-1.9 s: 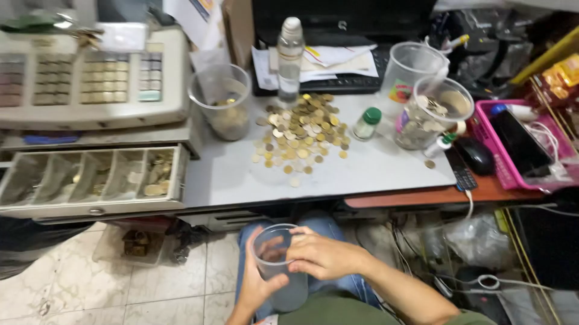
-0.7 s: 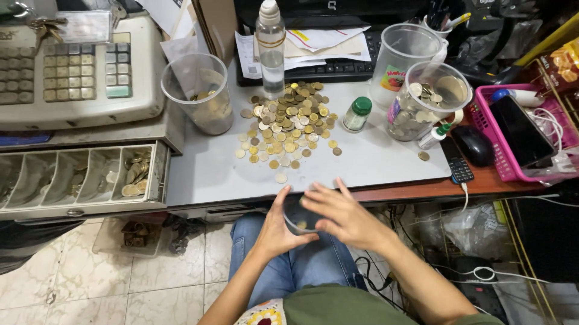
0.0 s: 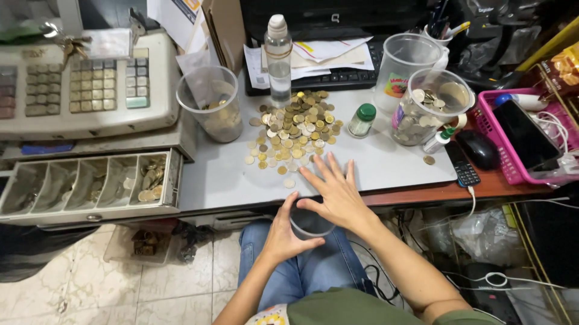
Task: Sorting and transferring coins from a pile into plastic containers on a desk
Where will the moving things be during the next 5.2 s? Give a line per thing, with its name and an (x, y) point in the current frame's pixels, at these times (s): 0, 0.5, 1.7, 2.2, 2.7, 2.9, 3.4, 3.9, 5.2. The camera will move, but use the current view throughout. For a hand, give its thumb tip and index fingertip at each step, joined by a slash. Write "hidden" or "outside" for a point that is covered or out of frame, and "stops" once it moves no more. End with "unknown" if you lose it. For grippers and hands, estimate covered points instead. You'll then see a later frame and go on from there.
small clear plastic cup: (311, 221) (313, 220) (311, 222) (305, 225) (297, 222) (297, 224) (294, 230) stops
left hand: (324, 243)/(296, 188) (322, 240)/(295, 192) (324, 244)/(297, 187) (318, 242)/(280, 189) (309, 241)/(274, 191) (308, 242)/(275, 191) stops
right hand: (296, 207)/(300, 170) (319, 182)/(325, 149) (297, 192)/(300, 155) (291, 192)/(293, 156) (297, 185)/(297, 157) (307, 187)/(304, 173) (288, 218)/(284, 185) (270, 208)/(275, 171) (283, 191)/(281, 154)

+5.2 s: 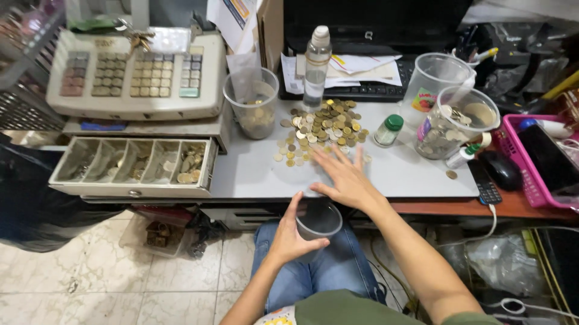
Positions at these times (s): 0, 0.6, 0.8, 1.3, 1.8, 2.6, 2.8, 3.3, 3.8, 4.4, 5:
small clear plastic cup: (317, 227) (317, 226) (317, 225) (318, 226) (293, 225) (290, 229) (288, 227) (293, 227) stops
left hand: (328, 243)/(300, 188) (327, 243)/(301, 189) (327, 244)/(301, 188) (328, 244)/(299, 189) (307, 235)/(268, 185) (305, 238)/(271, 186) (303, 238)/(270, 186) (308, 235)/(271, 189) (308, 234)/(272, 188) (307, 237)/(272, 190) (306, 239)/(271, 190)
right hand: (308, 187)/(310, 154) (304, 177)/(314, 153) (313, 177)/(321, 160) (301, 202)/(297, 175) (285, 195)/(292, 164) (276, 206)/(276, 177) (277, 184)/(283, 152) (285, 201)/(292, 164) (280, 188)/(289, 156) (280, 176)/(285, 150) (310, 185)/(310, 173)

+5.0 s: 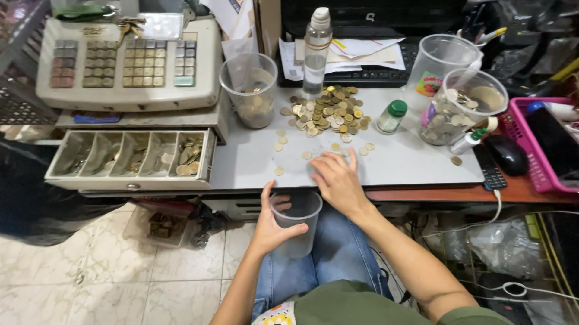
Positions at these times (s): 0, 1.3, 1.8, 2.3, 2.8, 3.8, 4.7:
small clear plastic cup: (296, 219) (320, 214) (328, 214) stops
left hand: (308, 230)/(271, 181) (332, 233)/(296, 179) (341, 232)/(311, 176) stops
right hand: (311, 176)/(310, 163) (332, 141)/(351, 115) (327, 193)/(336, 158) (325, 199)/(329, 165) (337, 192)/(338, 168) (345, 172)/(356, 145) (349, 153)/(351, 132)

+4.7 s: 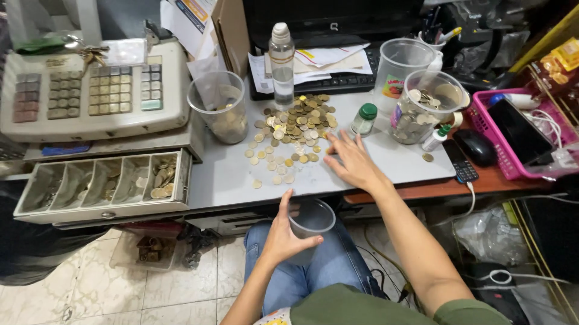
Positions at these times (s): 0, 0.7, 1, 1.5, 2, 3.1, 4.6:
right hand: (324, 160)/(325, 139) (308, 162)/(311, 131) (314, 160)/(317, 127) (331, 183)/(330, 159) (318, 184)/(318, 160) (292, 193)/(290, 165) (307, 169)/(311, 141)

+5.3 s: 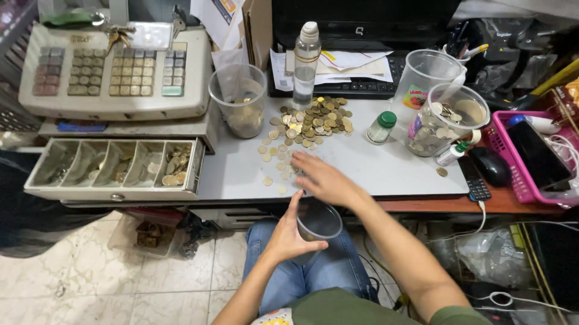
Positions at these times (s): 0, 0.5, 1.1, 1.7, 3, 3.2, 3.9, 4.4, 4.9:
right hand: (296, 181)/(289, 159) (322, 168)/(322, 139) (319, 226)/(311, 203) (337, 192)/(344, 165) (332, 169)/(340, 140) (351, 174)/(363, 151) (353, 180)/(369, 149) (334, 186)/(340, 150) (321, 192)/(324, 153)

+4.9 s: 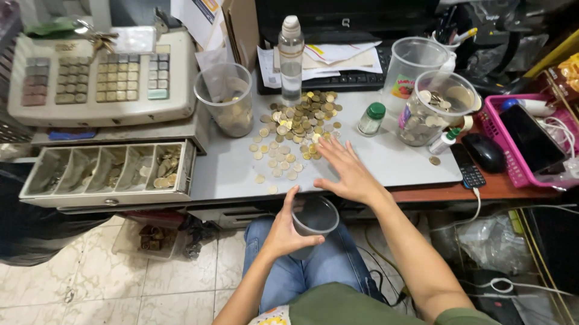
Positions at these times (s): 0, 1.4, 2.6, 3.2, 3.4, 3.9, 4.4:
right hand: (312, 187)/(314, 148) (325, 201)/(331, 165) (310, 208)/(306, 175) (292, 190)/(305, 161) (307, 217)/(306, 201) (312, 211)/(306, 195) (288, 141)/(295, 110)

